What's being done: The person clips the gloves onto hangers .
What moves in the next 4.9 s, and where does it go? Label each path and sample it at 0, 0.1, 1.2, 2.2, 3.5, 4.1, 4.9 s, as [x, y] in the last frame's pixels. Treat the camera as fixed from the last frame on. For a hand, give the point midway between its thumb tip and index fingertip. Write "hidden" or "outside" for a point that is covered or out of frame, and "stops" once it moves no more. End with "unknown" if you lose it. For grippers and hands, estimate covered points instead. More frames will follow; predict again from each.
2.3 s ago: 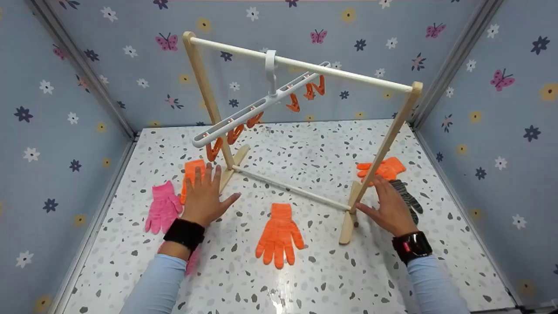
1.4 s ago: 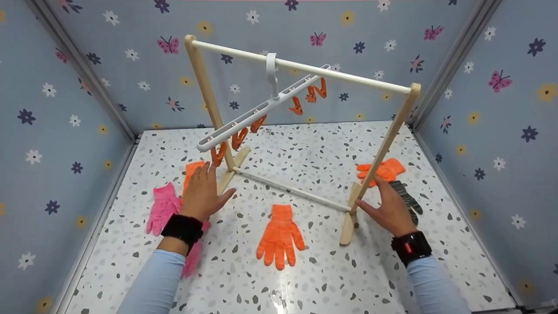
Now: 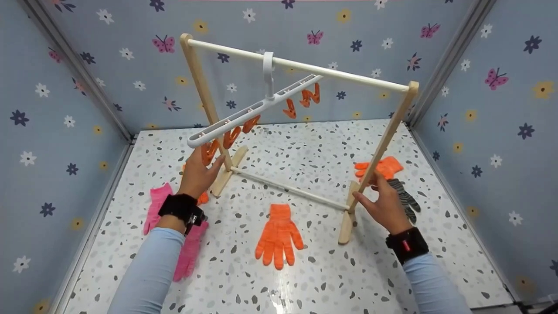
left hand: [211, 142] [211, 141] [203, 128] [204, 111] [211, 103] [212, 104] [210, 109]
right hand: [353, 179] [352, 179] [352, 173] [352, 169] [352, 169] [353, 168] [354, 165]

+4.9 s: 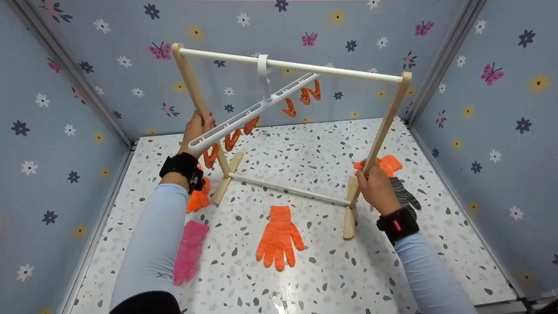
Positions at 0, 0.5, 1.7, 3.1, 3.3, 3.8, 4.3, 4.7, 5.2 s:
left hand: [207, 113] [205, 115] [202, 125] [201, 133] [203, 132] [200, 130] [196, 133] [190, 135] [196, 138]
right hand: [352, 164] [354, 159] [353, 150] [351, 142] stops

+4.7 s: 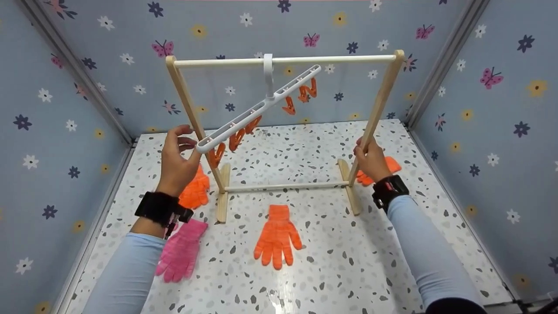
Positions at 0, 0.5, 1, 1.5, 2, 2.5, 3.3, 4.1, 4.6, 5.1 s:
left hand: [191, 132] [198, 135] [204, 144] [210, 148] [218, 148] [221, 154] [236, 159] [245, 161] [253, 160] [254, 160]

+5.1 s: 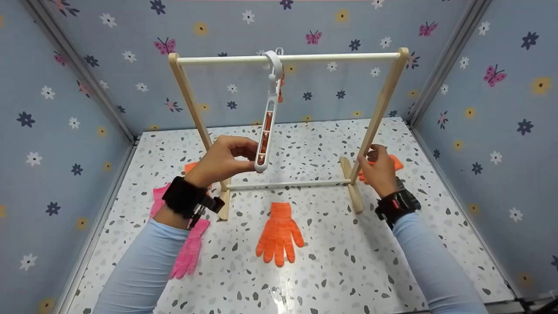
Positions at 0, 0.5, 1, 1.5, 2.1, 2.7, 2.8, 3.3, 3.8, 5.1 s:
right hand: [358, 146] [349, 157] [333, 164] [317, 171] [303, 181] [290, 191] [287, 193] [282, 202] [280, 211] [277, 210]

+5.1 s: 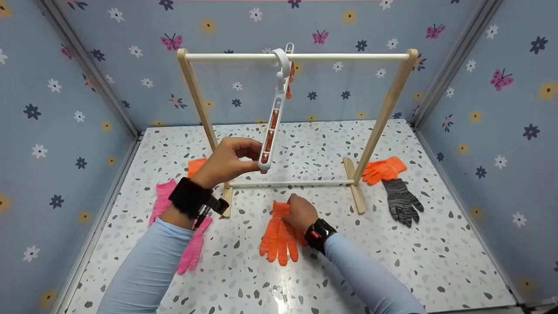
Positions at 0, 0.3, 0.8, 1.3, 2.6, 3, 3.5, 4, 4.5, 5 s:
orange knit glove: [281, 233] [281, 232] [280, 232] [282, 230] [293, 216] [296, 212] [295, 208] [295, 202] stops
right hand: [279, 208] [280, 211] [277, 213] [279, 209] [291, 195] [296, 192] [292, 190] [292, 189] stops

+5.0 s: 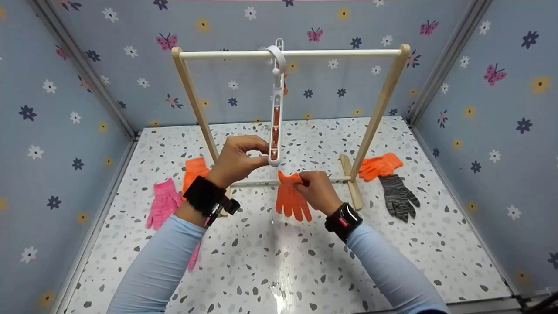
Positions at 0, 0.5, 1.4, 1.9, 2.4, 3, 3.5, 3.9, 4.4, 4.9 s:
orange knit glove: [291, 195] [289, 193] [283, 189] stops
left hand: [268, 152] [270, 154] [270, 156] [271, 156] [271, 157] [271, 155] [273, 154] [270, 151] [263, 138] [267, 134]
right hand: [288, 183] [288, 182] [282, 177] [280, 175] [278, 172] [277, 170] [276, 172] stops

